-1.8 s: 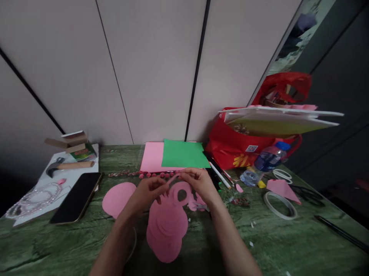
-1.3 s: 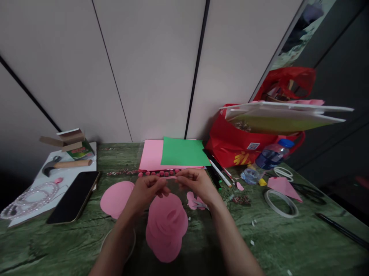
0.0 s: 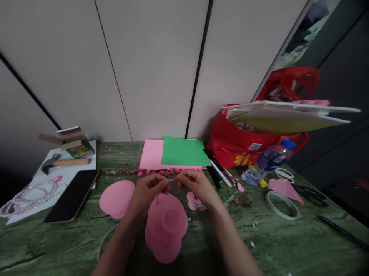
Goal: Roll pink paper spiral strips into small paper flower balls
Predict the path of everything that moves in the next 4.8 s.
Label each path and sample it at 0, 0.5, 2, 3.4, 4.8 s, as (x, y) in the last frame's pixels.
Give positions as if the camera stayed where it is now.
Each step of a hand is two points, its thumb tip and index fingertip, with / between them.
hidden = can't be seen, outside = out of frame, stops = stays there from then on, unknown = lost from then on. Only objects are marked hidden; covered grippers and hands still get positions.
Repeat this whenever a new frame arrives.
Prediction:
right hand: (176, 176)/(176, 181) (171, 187)/(169, 185) (172, 187)/(171, 179) (174, 186)/(174, 176) (175, 183)/(173, 173)

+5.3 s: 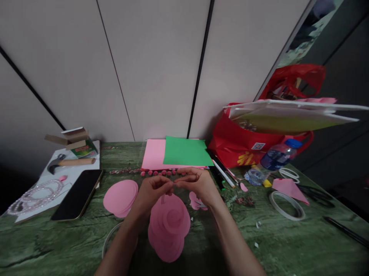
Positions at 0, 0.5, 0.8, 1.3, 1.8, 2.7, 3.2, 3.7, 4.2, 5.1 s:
left hand: (175, 183)/(173, 190) (175, 186)/(176, 192) (175, 187)/(177, 190) (176, 188)/(177, 193) (177, 193)/(180, 198) (178, 191)/(173, 204) (171, 180)/(170, 192) (172, 181)/(173, 189) stops
right hand: (176, 185)/(177, 172) (173, 189)/(176, 176) (173, 191)/(176, 176) (172, 194)/(175, 180) (172, 203)/(173, 183) (165, 207)/(167, 174) (170, 184)/(169, 181) (175, 178)/(169, 178) (176, 176)/(175, 173) (176, 179)/(177, 180)

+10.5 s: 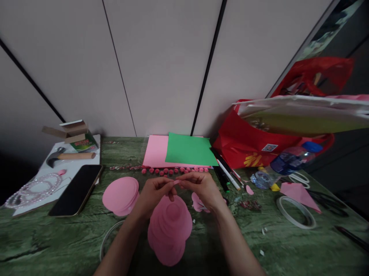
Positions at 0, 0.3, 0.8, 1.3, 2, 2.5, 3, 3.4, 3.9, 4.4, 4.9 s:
right hand: (179, 183)/(179, 179) (179, 183)/(180, 180) (180, 182)/(180, 178) (179, 183)/(180, 180) (180, 183)/(180, 180) (180, 183)/(180, 179) (180, 182)/(178, 177) (179, 183)/(182, 180) (181, 183)/(179, 179) (178, 189)/(180, 186) (181, 183)/(182, 180)

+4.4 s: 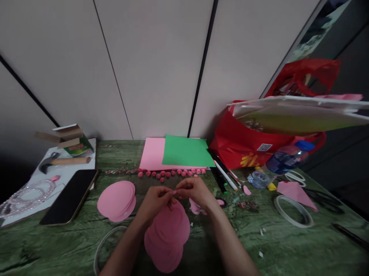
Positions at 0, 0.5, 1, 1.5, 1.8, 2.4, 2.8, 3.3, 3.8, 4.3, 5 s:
pink paper spiral strip: (173, 213) (174, 211) (174, 210) (180, 205) (178, 206) (175, 198) (178, 200) (177, 199) (178, 199) (177, 198) (179, 200)
right hand: (175, 192)/(176, 190) (177, 186)/(178, 183) (177, 185)/(177, 181) stops

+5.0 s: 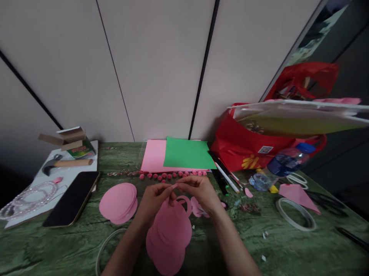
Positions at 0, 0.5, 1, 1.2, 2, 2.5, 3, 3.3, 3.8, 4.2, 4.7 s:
pink paper spiral strip: (181, 202) (177, 197) (180, 199) (179, 200) (179, 196) (175, 193) (178, 193) (178, 195) (178, 195) (177, 194) (176, 192)
left hand: (177, 187)/(178, 197) (172, 181)/(178, 192) (177, 187)/(178, 201) (177, 188)/(179, 196) (177, 187)/(179, 196) (176, 185)/(176, 194) stops

